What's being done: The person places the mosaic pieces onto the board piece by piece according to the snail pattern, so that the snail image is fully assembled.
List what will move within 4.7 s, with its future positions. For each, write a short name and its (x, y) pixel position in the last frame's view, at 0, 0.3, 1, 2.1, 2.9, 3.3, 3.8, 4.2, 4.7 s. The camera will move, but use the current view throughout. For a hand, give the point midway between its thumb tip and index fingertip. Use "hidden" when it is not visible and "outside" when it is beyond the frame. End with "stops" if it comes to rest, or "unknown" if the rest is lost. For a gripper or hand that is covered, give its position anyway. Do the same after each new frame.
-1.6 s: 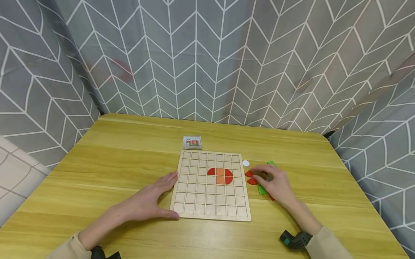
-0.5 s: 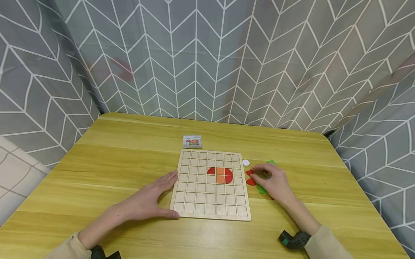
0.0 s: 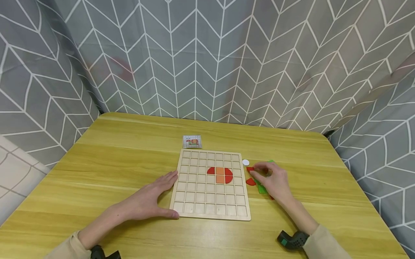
red quarter-circle tile: (250, 169) (240, 169) (217, 176) (212, 179) stops
right hand: (252, 171) (241, 171) (217, 177) (212, 181) (212, 180) (212, 180) (236, 174) (265, 169) (265, 169)

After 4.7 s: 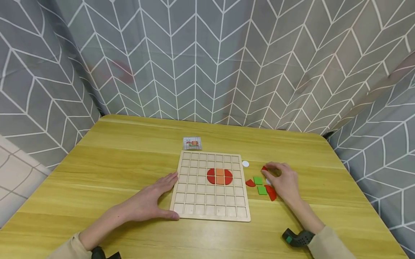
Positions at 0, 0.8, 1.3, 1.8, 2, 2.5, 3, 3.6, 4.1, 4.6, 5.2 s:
red quarter-circle tile: (265, 168) (240, 176) (229, 184) (229, 185) stops
right hand: (264, 170) (240, 179) (228, 188) (227, 189) (226, 190) (226, 190) (227, 190) (233, 187) (260, 183) (258, 182) (263, 177)

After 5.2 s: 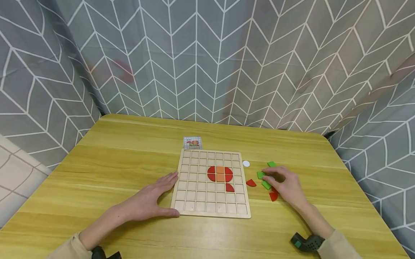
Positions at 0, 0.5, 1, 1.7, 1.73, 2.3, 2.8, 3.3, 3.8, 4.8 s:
green square tile: (261, 175) (262, 174) (264, 173) (265, 170) (265, 170) (245, 174) (226, 186) (220, 186) stops
right hand: (263, 177) (264, 176) (267, 175) (269, 173) (269, 173) (247, 177) (228, 189) (222, 189) (221, 190) (232, 181)

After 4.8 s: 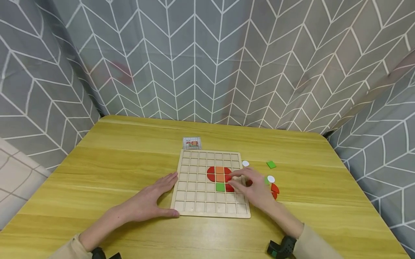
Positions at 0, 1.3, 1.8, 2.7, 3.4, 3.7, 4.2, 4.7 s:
green square tile: (272, 165) (271, 164) (271, 164) (247, 158) (216, 170) (211, 179) (210, 186) (210, 187)
right hand: (231, 181) (274, 164) (274, 164) (250, 160) (218, 173) (212, 182) (209, 189) (210, 189)

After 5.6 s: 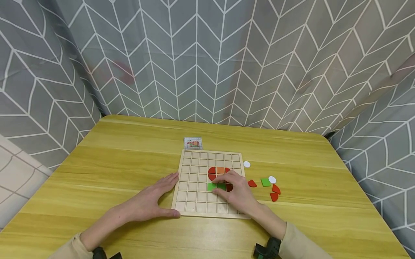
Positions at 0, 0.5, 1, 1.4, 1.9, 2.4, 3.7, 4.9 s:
red quarter-circle tile: (252, 184) (252, 184) (251, 183) (251, 183) (251, 183) (237, 177) (200, 187) (202, 185)
right hand: (211, 189) (245, 177) (253, 184) (253, 185) (253, 184) (239, 180) (200, 192) (201, 189)

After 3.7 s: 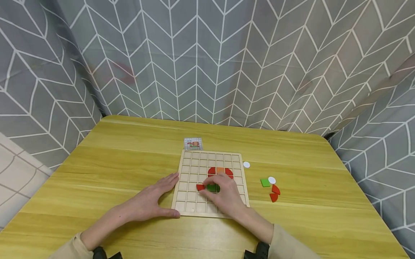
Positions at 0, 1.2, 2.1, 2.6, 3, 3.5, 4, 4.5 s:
green square tile: (265, 182) (265, 182) (265, 182) (265, 182) (264, 182) (264, 181) (258, 175) (227, 173)
right hand: (200, 191) (201, 189) (207, 184) (256, 178) (267, 182) (267, 183) (260, 177) (226, 175)

